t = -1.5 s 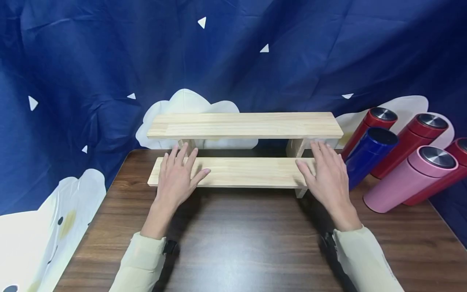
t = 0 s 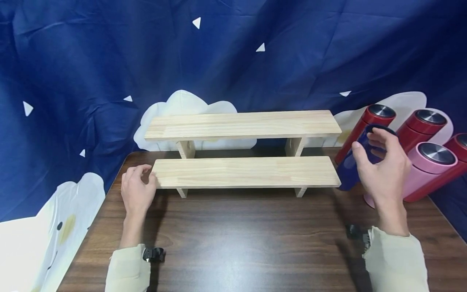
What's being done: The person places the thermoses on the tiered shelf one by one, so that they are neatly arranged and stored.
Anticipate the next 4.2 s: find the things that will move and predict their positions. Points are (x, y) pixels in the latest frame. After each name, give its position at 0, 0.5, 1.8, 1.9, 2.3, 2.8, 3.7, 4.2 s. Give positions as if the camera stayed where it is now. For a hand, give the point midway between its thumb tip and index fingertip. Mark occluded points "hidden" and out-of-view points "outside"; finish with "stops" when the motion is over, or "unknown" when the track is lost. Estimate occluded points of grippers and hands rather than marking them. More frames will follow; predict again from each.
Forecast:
right hand: (369, 135) (395, 131) (454, 140) (452, 143) (447, 159) (425, 171) (401, 189) (395, 192)

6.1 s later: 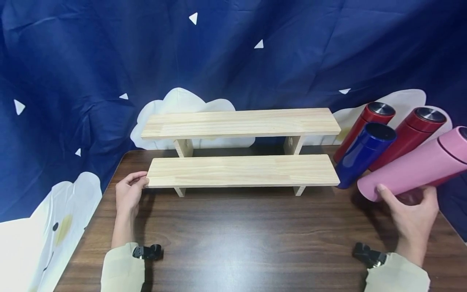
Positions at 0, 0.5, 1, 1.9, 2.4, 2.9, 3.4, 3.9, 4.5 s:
pink thermos: (413, 166) (410, 160) (397, 148) (356, 133) (337, 124) (316, 111) (285, 103) (270, 93) (245, 84)
right hand: (396, 182) (388, 179) (375, 171) (333, 154) (316, 146) (297, 134) (272, 128) (260, 120) (245, 109)

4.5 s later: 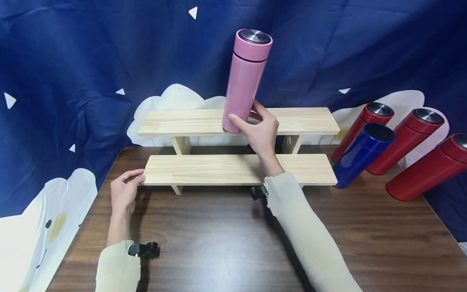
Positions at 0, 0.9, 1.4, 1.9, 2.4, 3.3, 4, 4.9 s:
pink thermos: (245, 81) (215, 76) (208, 78) stops
right hand: (244, 107) (221, 98) (219, 99) (219, 100) (234, 101) (278, 104) (322, 105) (391, 110)

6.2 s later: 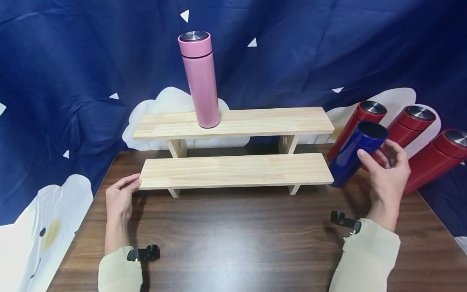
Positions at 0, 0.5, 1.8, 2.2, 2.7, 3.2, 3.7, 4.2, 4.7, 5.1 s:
blue thermos: (356, 154) (356, 154) (356, 154) (357, 153) (362, 152) (370, 144) (367, 137) (349, 129) (343, 119) (330, 110)
right hand: (376, 147) (367, 158) (351, 168) (350, 167) (352, 167) (356, 162) (359, 155) (341, 146) (328, 139) (317, 132)

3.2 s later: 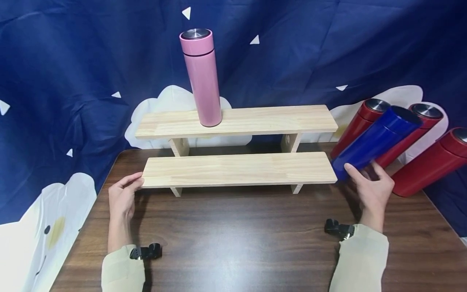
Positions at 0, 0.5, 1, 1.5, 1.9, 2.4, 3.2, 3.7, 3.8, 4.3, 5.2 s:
blue thermos: (374, 144) (372, 136) (353, 128) (347, 118) (334, 108) (308, 92) (278, 80) (265, 78) (261, 77) (256, 75) (250, 75)
right hand: (360, 161) (363, 154) (345, 145) (332, 137) (320, 131) (299, 118) (275, 105) (266, 101) (263, 100) (259, 97) (255, 96)

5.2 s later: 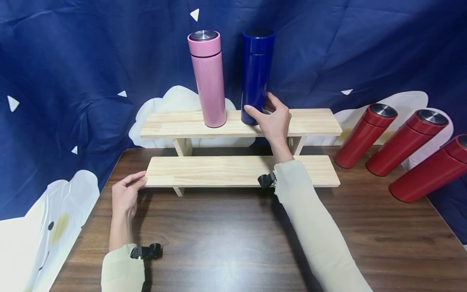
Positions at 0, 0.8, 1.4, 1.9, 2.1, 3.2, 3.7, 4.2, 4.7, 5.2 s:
right hand: (260, 98) (261, 99) (272, 100) (285, 104) (291, 106) (325, 115) (339, 119) (358, 129) (371, 138) (369, 148)

